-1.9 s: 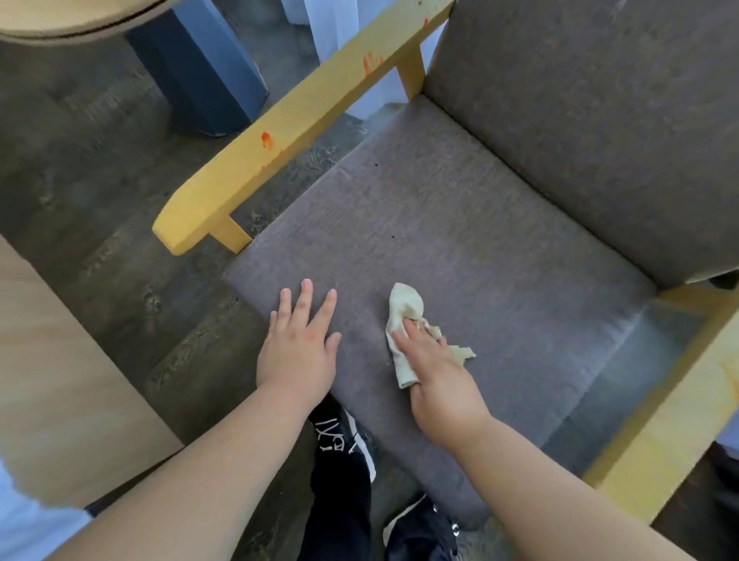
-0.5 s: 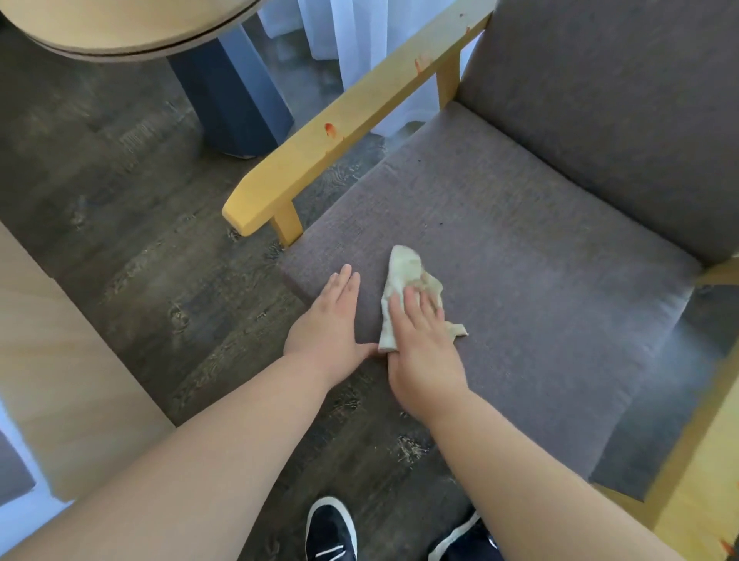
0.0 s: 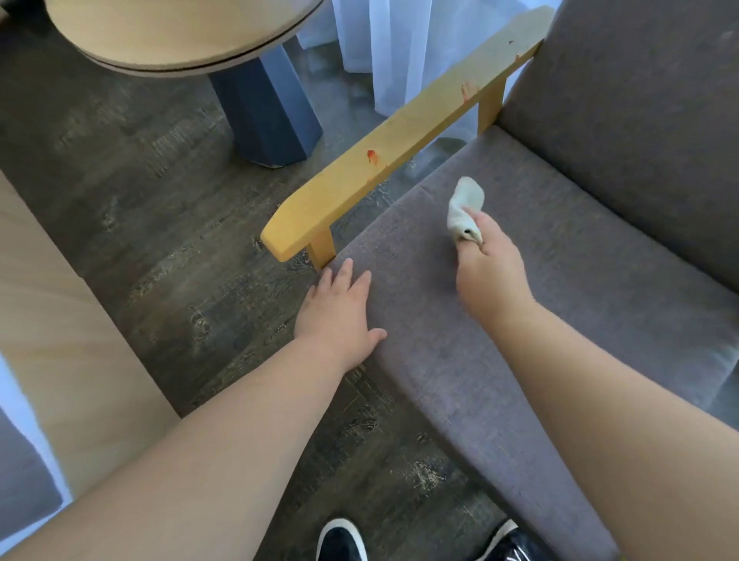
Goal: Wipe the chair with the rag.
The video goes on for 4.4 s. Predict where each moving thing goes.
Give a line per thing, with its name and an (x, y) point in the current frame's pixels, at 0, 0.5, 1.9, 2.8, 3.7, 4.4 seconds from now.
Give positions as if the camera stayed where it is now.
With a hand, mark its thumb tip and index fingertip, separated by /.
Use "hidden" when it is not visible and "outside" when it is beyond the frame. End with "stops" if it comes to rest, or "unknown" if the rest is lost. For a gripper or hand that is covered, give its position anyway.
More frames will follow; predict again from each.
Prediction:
cream-colored rag: (465, 212) (384, 340) outside outside outside outside
left hand: (386, 324)/(362, 261) (361, 349)/(357, 285) (617, 488)/(581, 383) (606, 491)/(587, 385) (580, 499)/(588, 401) (574, 491)/(581, 400)
right hand: (464, 237)/(447, 208) (378, 361)/(349, 353) outside outside outside outside

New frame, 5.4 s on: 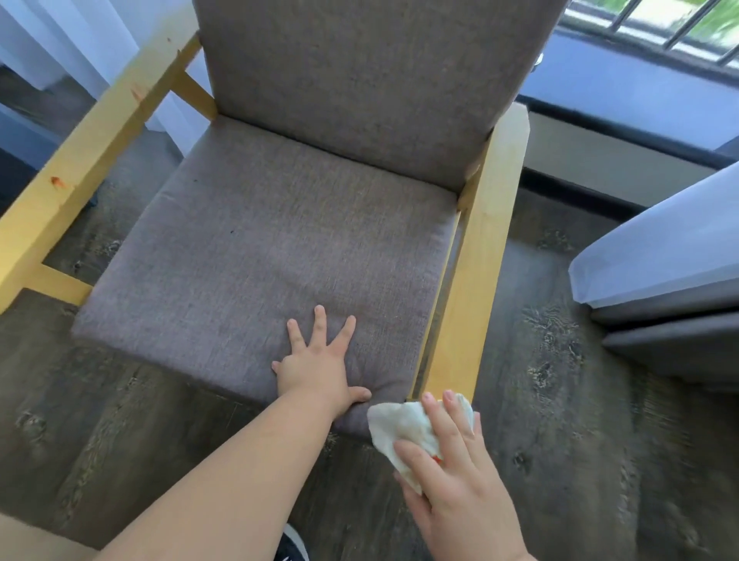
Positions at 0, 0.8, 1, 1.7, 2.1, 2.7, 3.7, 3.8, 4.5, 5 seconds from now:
cream-colored rag: (416, 431) (488, 119) (482, 118) (478, 170) (435, 369) (383, 261) (311, 299) (268, 220) (159, 13) (130, 55)
left hand: (371, 391)/(352, 314) (374, 389)/(357, 307) (374, 374)/(354, 311) (360, 293)/(351, 225) (344, 300)/(340, 238) (289, 324)/(294, 256) (213, 322)/(221, 273) (188, 285)/(201, 245) outside/(15, 193) (8, 243)/(36, 230)
right hand: (408, 465)/(406, 459) (500, 139)/(494, 128) (490, 137)/(497, 133) (491, 183)/(472, 176) (433, 388)/(417, 382) (409, 291)/(398, 249) (321, 309)/(318, 291) (272, 231)/(276, 212) (165, 14)/(169, 8) (143, 71)/(139, 73)

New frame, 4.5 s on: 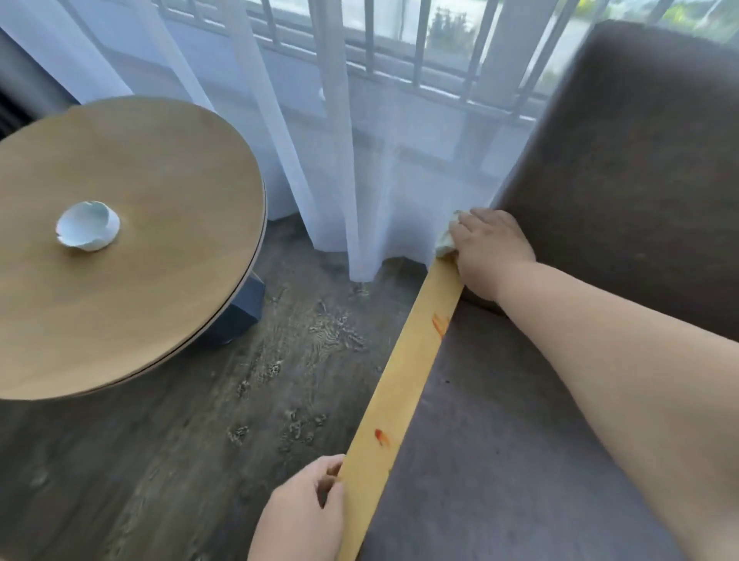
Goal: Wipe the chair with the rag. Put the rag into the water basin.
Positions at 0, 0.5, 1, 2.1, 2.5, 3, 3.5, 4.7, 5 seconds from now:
cream-colored rag: (451, 235) (427, 280) (377, 428) (340, 522) (367, 443) outside outside hidden hidden
left hand: (339, 480)/(359, 466) (337, 509)/(351, 484) (337, 504)/(339, 504) outside/(320, 557) outside outside outside unknown
right hand: (468, 244)/(454, 224) (445, 302)/(429, 293) (406, 443)/(371, 434) outside/(342, 545) (381, 455)/(358, 438) outside outside unknown

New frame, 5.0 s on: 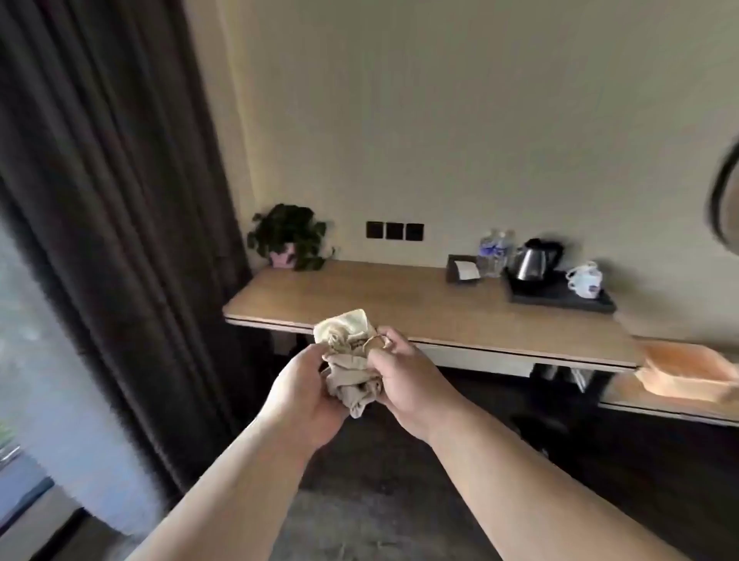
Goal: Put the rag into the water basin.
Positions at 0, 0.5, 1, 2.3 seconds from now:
cream-colored rag: (349, 360) (656, 320) outside (738, 334)
left hand: (340, 351)/(363, 345) (639, 303)/(665, 314) outside (732, 329)/(732, 328)
right hand: (368, 358)/(354, 345) (684, 321)/(665, 303) outside outside

